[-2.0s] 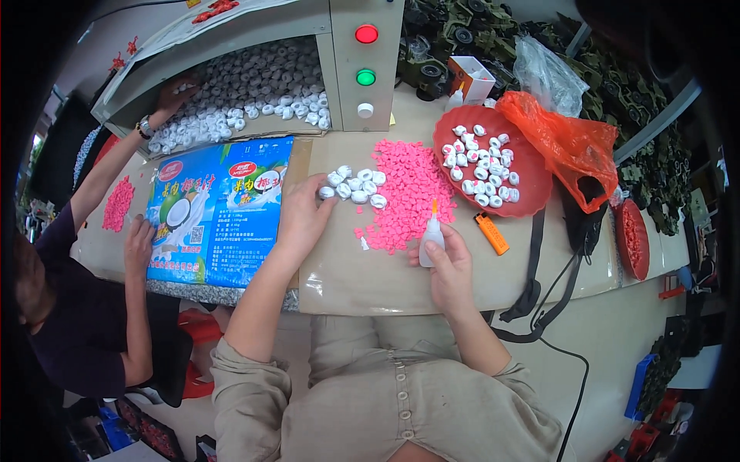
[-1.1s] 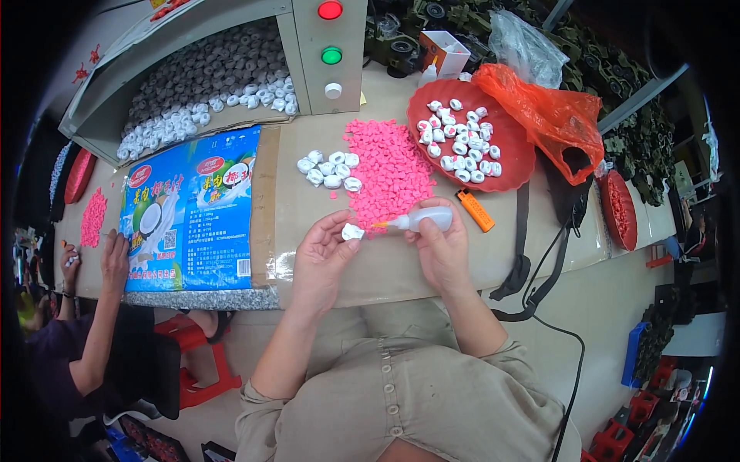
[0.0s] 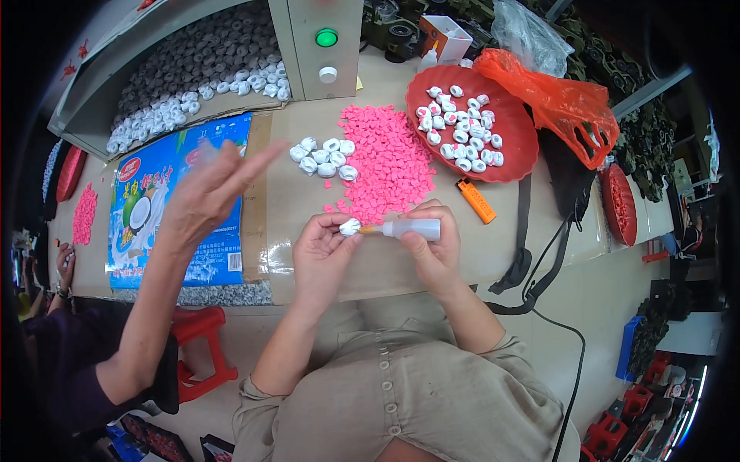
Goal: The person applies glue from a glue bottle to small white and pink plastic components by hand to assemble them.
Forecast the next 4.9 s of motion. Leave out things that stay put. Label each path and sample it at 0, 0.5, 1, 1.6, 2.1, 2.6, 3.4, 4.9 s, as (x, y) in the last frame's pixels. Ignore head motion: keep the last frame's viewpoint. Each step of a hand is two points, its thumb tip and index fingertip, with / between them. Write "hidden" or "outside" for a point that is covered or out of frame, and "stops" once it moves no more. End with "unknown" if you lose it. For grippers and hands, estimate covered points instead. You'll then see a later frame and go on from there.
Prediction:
glue bottle with orange nozzle: (410, 229) (410, 228) (412, 231) (411, 230) (442, 204) (448, 218) (432, 224) (406, 235)
small white plastic component: (349, 228) (350, 228) (350, 227) (348, 225) (346, 226) (344, 226) (364, 231) (363, 238)
tiny pink plastic piece: hidden hidden hidden hidden hidden hidden (395, 227) (370, 239)
left hand: (360, 238)/(349, 218) (362, 239)/(350, 219) (362, 239)/(350, 219) (359, 236)/(348, 217) (357, 236)/(345, 218) (356, 237)/(345, 218) (367, 241)/(364, 221) (367, 241)/(368, 227)
right hand: (405, 236)/(414, 219) (402, 235)/(413, 219) (401, 238)/(418, 218) (402, 237)/(416, 219) (439, 216)/(445, 200) (427, 223)/(433, 209) (400, 228)/(398, 221) (377, 240)/(378, 235)

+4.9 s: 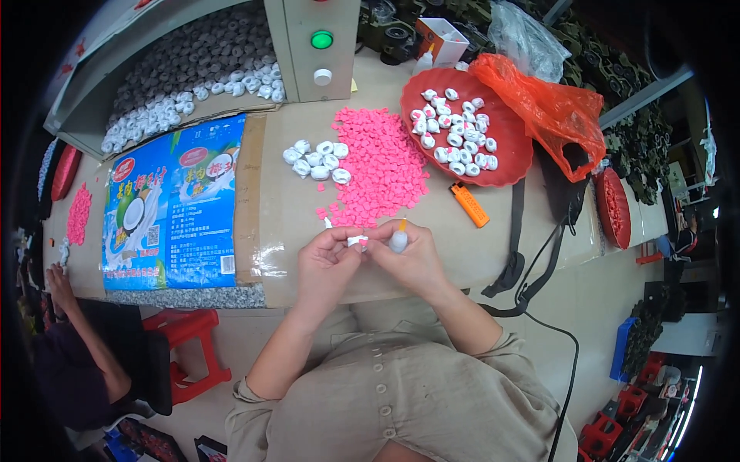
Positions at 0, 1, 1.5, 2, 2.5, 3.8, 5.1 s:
glue bottle with orange nozzle: (399, 239) (411, 216) (415, 232) (413, 235) (410, 239) (410, 240) (435, 211)
small white plastic component: (356, 241) (287, 232) (329, 258) (329, 257) (329, 258) (328, 257) (339, 260)
small white plastic component: (313, 158) (303, 203) (348, 240) (348, 239) (348, 240) (347, 240) (365, 241)
left hand: (361, 245)/(362, 231) (303, 204)/(308, 191) (361, 248)/(350, 233) (360, 248)/(348, 234) (361, 249)/(348, 235) (360, 247)/(346, 235) (372, 253)/(371, 227)
right hand: (370, 244)/(371, 239) (407, 223)/(409, 204) (414, 236)/(417, 220) unknown

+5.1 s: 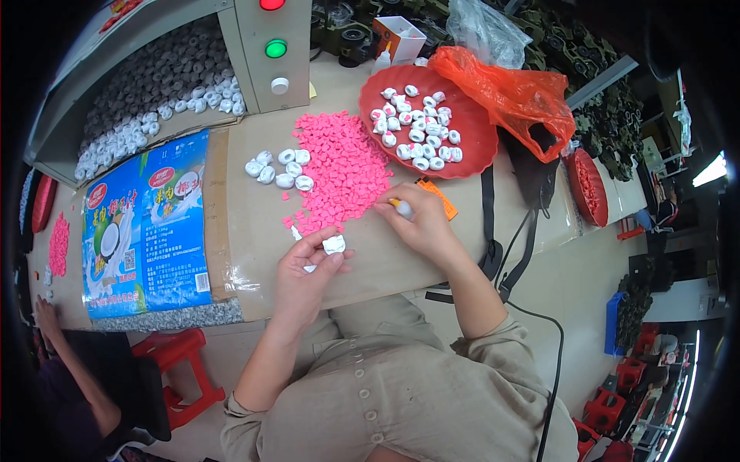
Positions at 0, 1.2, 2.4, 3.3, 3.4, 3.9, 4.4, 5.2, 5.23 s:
glue bottle with orange nozzle: (404, 208) (383, 240) (371, 238) (390, 211) (389, 213) (379, 233) (376, 235) stops
small white plastic component: (333, 245) (338, 252) hidden (287, 254) (295, 254) stops
small white plastic component: (266, 174) (266, 174) (266, 174) (303, 232) (310, 237) stops
left hand: (342, 257)/(339, 231) (343, 264)/(346, 237) (266, 188)/(267, 180) (311, 241)/(308, 222) (318, 245)/(315, 225) (322, 248)/(318, 229) unknown
right hand: (384, 209)/(386, 202) (350, 251)/(352, 244) (374, 232)/(369, 218) (403, 211)/(397, 197) (399, 214)/(393, 200) (374, 240)/(380, 223) (371, 241)/(379, 223) (366, 250)/(380, 226) (365, 250)/(380, 227)

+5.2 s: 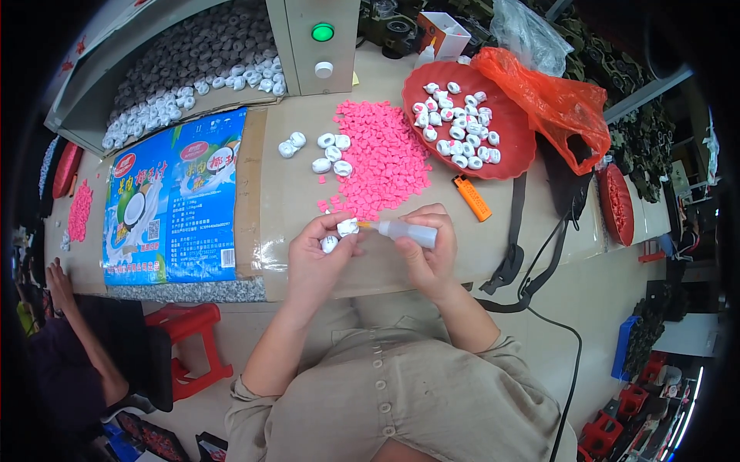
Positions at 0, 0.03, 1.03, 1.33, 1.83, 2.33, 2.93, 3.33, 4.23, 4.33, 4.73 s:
glue bottle with orange nozzle: (408, 232) (408, 232) (410, 232) (452, 203) (430, 216) (413, 214) (425, 211) (400, 228) (388, 234) stops
small white plastic component: (328, 244) (328, 244) (326, 244) (326, 244) (325, 244) (326, 245) (327, 243) (329, 246) (325, 246) (325, 246) (330, 260)
tiny pink plastic piece: hidden hidden hidden hidden hidden hidden (388, 209) (360, 234) (349, 234) (349, 234) (343, 226)
left hand: (354, 238)/(351, 217) (354, 238)/(351, 217) (354, 237)/(350, 216) (351, 236)/(349, 216) (351, 238)/(349, 218) (352, 238)/(350, 219) (352, 238)/(350, 215) (353, 241)/(355, 216) (349, 241)/(353, 220) (347, 240)/(352, 221) (340, 223)/(349, 209)
right hand: (398, 242)/(415, 220) (398, 242)/(414, 221) (405, 238)/(419, 220) (444, 214)/(453, 193) (417, 217)/(419, 206) (407, 214)/(404, 205) (395, 217)/(398, 214) (369, 235)/(368, 228) (361, 237)/(359, 232) (360, 238)/(359, 233) (364, 239)/(364, 227)

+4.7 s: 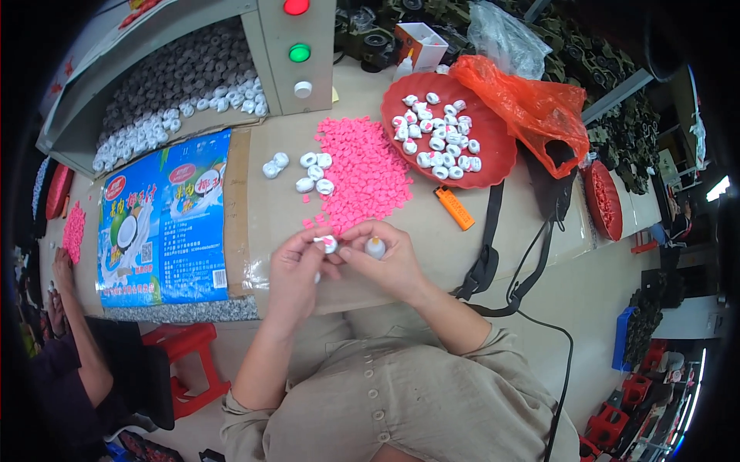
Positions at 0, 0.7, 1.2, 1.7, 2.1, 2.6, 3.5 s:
glue bottle with orange nozzle: (375, 247) (404, 229) (389, 218) (395, 220) (393, 223) (388, 241) (386, 246)
small white plastic component: (271, 169) (271, 169) (249, 200) (311, 242) (325, 245) stops
left hand: (324, 239)/(333, 225) (354, 138)/(356, 115) (268, 200)/(265, 185) (319, 248)/(319, 227) (332, 252)/(334, 232) (336, 257)/(331, 236) (337, 259)/(330, 238)
right hand: (349, 254)/(349, 242) (393, 241)/(408, 214) (398, 219)/(393, 205) (407, 212)/(399, 209) (405, 218)/(398, 209) (393, 242)/(394, 225) (385, 252)/(390, 234)

